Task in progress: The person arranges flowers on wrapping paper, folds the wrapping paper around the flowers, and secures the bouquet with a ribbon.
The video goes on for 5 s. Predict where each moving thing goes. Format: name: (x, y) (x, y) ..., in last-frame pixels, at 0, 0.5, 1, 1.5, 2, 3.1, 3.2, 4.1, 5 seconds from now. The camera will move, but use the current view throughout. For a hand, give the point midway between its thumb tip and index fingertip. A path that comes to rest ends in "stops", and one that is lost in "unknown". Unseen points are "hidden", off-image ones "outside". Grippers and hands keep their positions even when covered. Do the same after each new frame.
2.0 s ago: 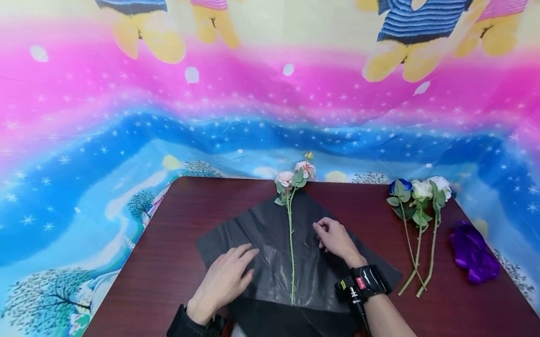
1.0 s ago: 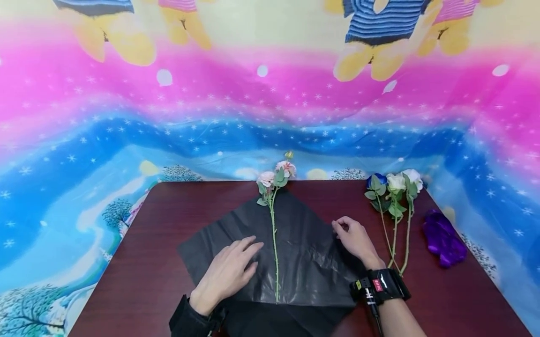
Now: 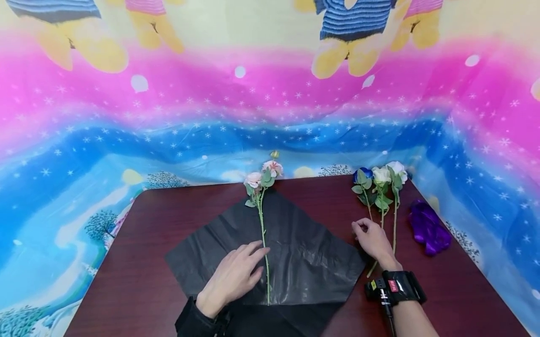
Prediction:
blue rose: (369, 207) (369, 207) (370, 207) (366, 207) (369, 203) (336, 188) (330, 188) (276, 204) (261, 211)
left hand: (266, 260) (270, 263) (271, 264) (270, 265) (267, 265) (250, 264) (248, 265) (235, 268) (230, 271)
right hand: (354, 225) (370, 227) (376, 230) (378, 236) (380, 229) (343, 213) (337, 212) (281, 226) (266, 236)

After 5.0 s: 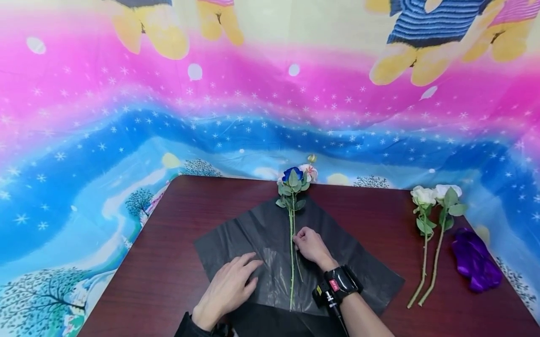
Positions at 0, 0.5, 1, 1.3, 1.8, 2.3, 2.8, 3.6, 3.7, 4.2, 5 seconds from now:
left hand: (261, 271) (261, 271) (265, 266) (271, 264) (281, 262) (293, 262) (302, 264) (307, 272) (308, 273) (307, 274) (302, 273)
right hand: (296, 240) (296, 239) (308, 237) (321, 236) (345, 236) (372, 240) (389, 246) (420, 255) (424, 257) (438, 266) (443, 275)

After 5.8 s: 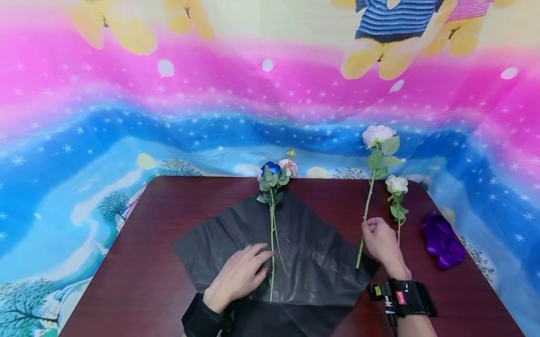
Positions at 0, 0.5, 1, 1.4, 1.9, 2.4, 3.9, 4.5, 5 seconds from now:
pinkish-white rose: (370, 190) (320, 192) (290, 209) (285, 211) stops
left hand: (271, 260) (263, 262) (258, 263) (255, 264) (254, 264) (254, 265) (263, 254) (275, 253) (285, 255)
right hand: (366, 223) (320, 227) (295, 237) (288, 242) (285, 244) (283, 244) (316, 233) (341, 233) (357, 235)

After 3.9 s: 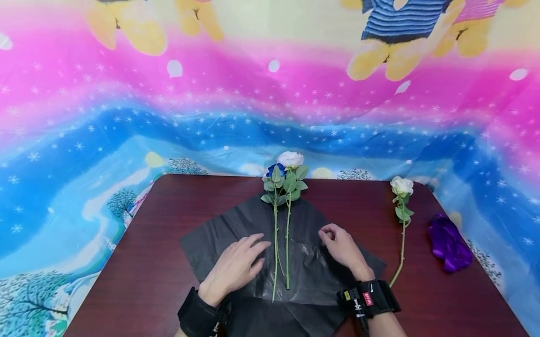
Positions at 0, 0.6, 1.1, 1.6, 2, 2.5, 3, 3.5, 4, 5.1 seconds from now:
cream-white rose: (404, 227) (404, 227) (404, 227) (404, 227) (404, 227) (404, 225) (405, 227) (407, 228) (409, 201) (310, 201)
left hand: (268, 253) (279, 252) (290, 255) (297, 260) (298, 261) (298, 261) (296, 262) (292, 262) (283, 259) (262, 257)
right hand: (320, 233) (345, 233) (362, 236) (382, 238) (394, 242) (402, 248) (406, 255) (409, 254) (405, 226) (311, 220)

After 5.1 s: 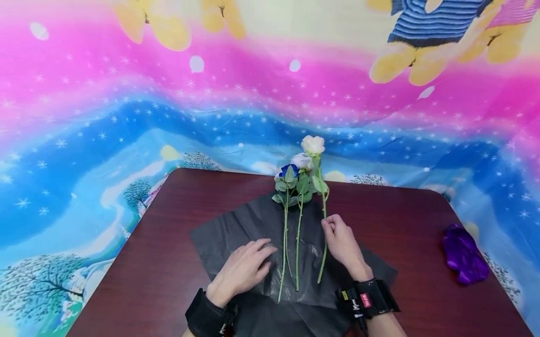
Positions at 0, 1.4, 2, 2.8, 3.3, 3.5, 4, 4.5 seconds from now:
cream-white rose: (324, 203) (299, 212) stops
left hand: (273, 256) (264, 259) (264, 261) (263, 262) (263, 262) (263, 263) (264, 266) (260, 271)
right hand: (324, 222) (297, 234) (291, 233) (293, 233) (299, 237) (301, 239) (308, 244) (318, 250)

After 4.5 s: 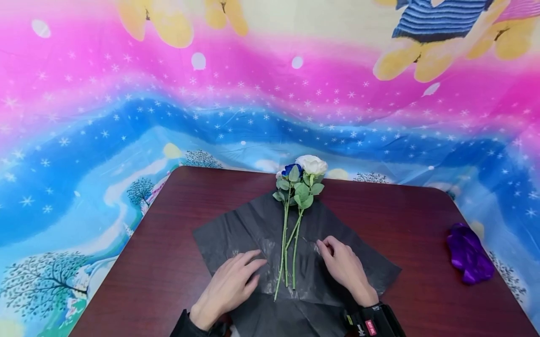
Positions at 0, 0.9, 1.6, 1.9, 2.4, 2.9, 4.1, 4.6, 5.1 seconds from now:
left hand: (263, 270) (241, 297) (245, 313) (248, 311) (250, 298) (253, 292) (250, 289) (246, 288) (245, 280)
right hand: (321, 248) (325, 271) (324, 296) (328, 303) (327, 313) (328, 322) (340, 294) (337, 286) (330, 283)

